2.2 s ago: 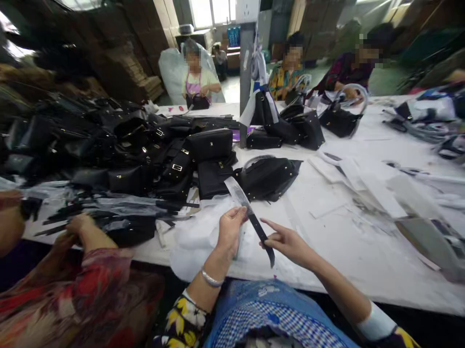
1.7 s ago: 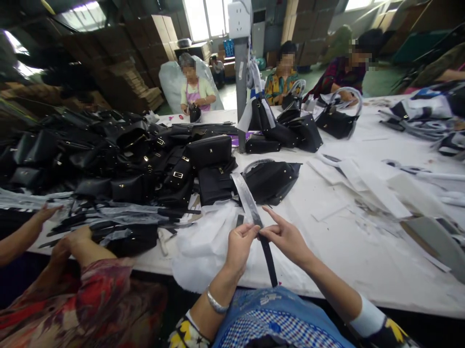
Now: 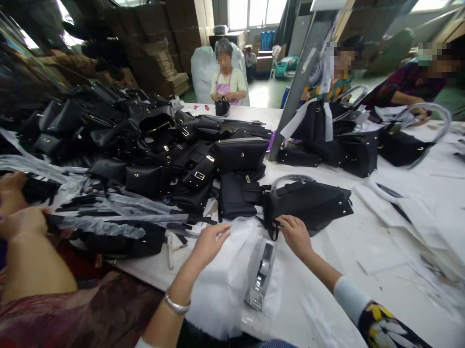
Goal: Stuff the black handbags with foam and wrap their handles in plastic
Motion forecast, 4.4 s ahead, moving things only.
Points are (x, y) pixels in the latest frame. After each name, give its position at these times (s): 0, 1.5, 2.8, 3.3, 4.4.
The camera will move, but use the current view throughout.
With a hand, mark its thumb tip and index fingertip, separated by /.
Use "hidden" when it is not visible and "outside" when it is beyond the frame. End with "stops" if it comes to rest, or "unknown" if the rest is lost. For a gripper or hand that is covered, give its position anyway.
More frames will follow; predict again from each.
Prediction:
black handbag with wrapped handles: (309, 205) (389, 114) (349, 140) stops
tangled black strap: hidden (275, 209) (332, 239) (262, 338) hidden
black strap: hidden hidden (416, 270) (464, 299) outside
right hand: (281, 226)/(275, 219) (413, 127)/(411, 124) (420, 257)/(401, 252) outside/(428, 255) outside/(456, 291)

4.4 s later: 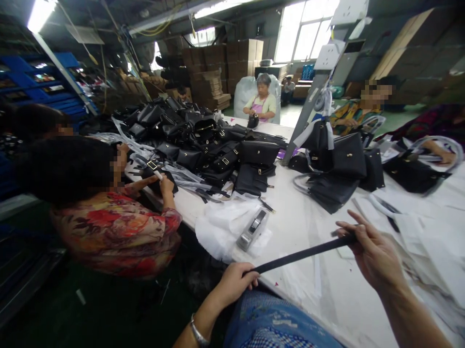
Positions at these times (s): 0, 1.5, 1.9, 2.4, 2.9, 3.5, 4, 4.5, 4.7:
black strap: (305, 253) (282, 232) (279, 224) (278, 237) (281, 244) (308, 239) (307, 261) (317, 263) (318, 258)
clear plastic sleeve: hidden hidden hidden hidden (241, 194) (258, 196) (286, 241) (280, 243) (275, 236)
left hand: (258, 273)/(258, 285) (217, 232)/(218, 233) (221, 220)/(223, 223) (224, 207)/(224, 209) (241, 188)/(239, 190) (263, 191)/(262, 195) (297, 236)/(294, 242) (285, 234)/(281, 238) (273, 228)/(270, 231)
right hand: (356, 223)/(349, 212) (284, 232)/(281, 231) (253, 226)/(248, 222) (254, 222)/(253, 232) (263, 224)/(259, 231) (270, 225)/(264, 228) (288, 226)/(282, 230) (300, 235)/(291, 235) (308, 248)/(298, 246)

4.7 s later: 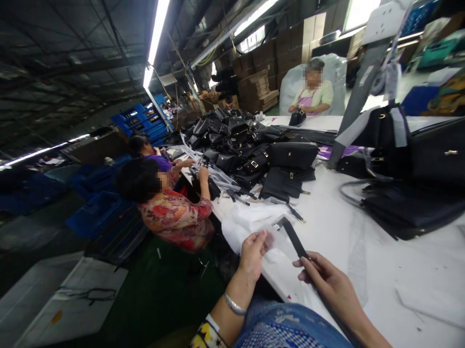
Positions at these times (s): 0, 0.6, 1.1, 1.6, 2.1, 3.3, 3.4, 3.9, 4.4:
black strap: (316, 276) (312, 289) (313, 286) (312, 284) (296, 259) (261, 222) (258, 222) (255, 216) (250, 207)
clear plastic sleeve: (270, 240) (269, 239) (272, 235) (272, 237) (271, 234) (243, 206) (239, 201) (247, 200) (244, 199)
left hand: (267, 232)/(269, 235) (261, 229)/(261, 234) (264, 232)/(263, 233) (271, 235)/(270, 235) (284, 243)/(283, 241) (254, 214)/(259, 217) (251, 210)/(254, 212) (250, 205)/(253, 205) (250, 208)/(255, 210)
right hand: (303, 261)/(299, 258) (298, 286)/(295, 277) (301, 280)/(299, 270) (299, 279)/(295, 275) (296, 262)/(294, 239) (262, 227)/(265, 214) (261, 229)/(264, 215) (256, 222)/(261, 211) (262, 214)/(265, 202)

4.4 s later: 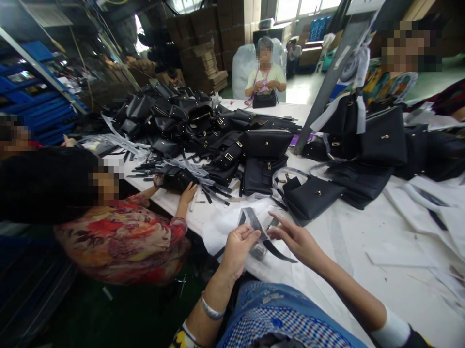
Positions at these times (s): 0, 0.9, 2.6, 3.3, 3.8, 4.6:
black strap: (256, 224) (241, 202) hidden hidden hidden hidden
black handbag with gold clasp: (312, 197) (312, 197) (333, 204) (335, 213) (333, 216) (330, 214)
black handbag with buckle flap: (259, 176) (259, 176) (265, 175) (288, 178) (292, 180) (292, 180)
boxy black handbag: (267, 143) (267, 143) (267, 143) (267, 150) (259, 155) (259, 155)
left hand: (263, 231)/(264, 227) (196, 181)/(205, 181) (257, 175)/(256, 177) (297, 184)/(298, 189) (249, 174)/(246, 171) (251, 179)/(248, 177)
right hand: (274, 230)/(269, 211) (289, 228)/(281, 218) (312, 214)/(303, 203) (319, 231)/(305, 222) (306, 231)/(300, 227) (303, 229)/(300, 225)

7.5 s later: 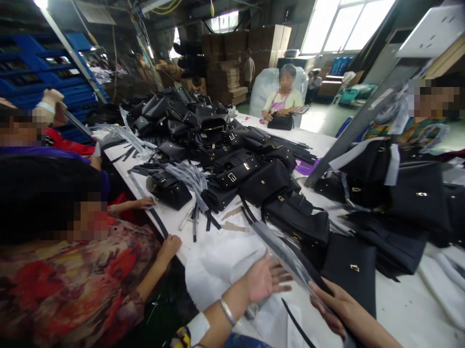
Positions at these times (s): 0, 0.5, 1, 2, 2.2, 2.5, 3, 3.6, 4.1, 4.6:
bundle of plastic-wrapped straps: (291, 261) (282, 264) (196, 173) (184, 176) stops
black strap with holes: hidden hidden hidden (273, 286) (277, 311) (298, 347) outside outside outside outside
left hand: (274, 251)/(286, 264) (235, 200)/(239, 201) (160, 129)/(165, 132) (255, 327)/(252, 330) outside outside outside (256, 271)/(256, 271) (236, 239)/(235, 234) (236, 237)/(234, 233)

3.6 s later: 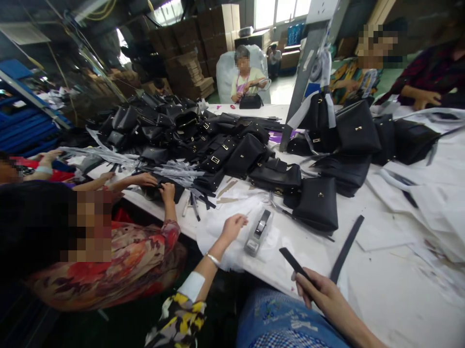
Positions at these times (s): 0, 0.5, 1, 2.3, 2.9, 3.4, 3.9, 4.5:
black strap with holes: (331, 285) (328, 280) (330, 282) (332, 282) (305, 264) (310, 274) (328, 298) (323, 294)
clear plastic sleeve: hidden hidden (237, 206) (233, 181) (251, 205) (260, 251) (259, 230) (262, 233)
left hand: (248, 218)/(249, 219) (233, 208)/(231, 206) (232, 207)/(230, 205) (231, 180)/(229, 180) (248, 207)/(254, 209) (265, 255)/(268, 257) (253, 234)/(254, 239) (265, 241)/(266, 242)
right hand: (295, 274)/(296, 288) (298, 280)/(295, 285) (293, 279)/(289, 283) (286, 259)/(279, 261) (263, 237)/(257, 240) (269, 240)/(264, 238) (284, 294)/(282, 297) (281, 274)/(277, 272)

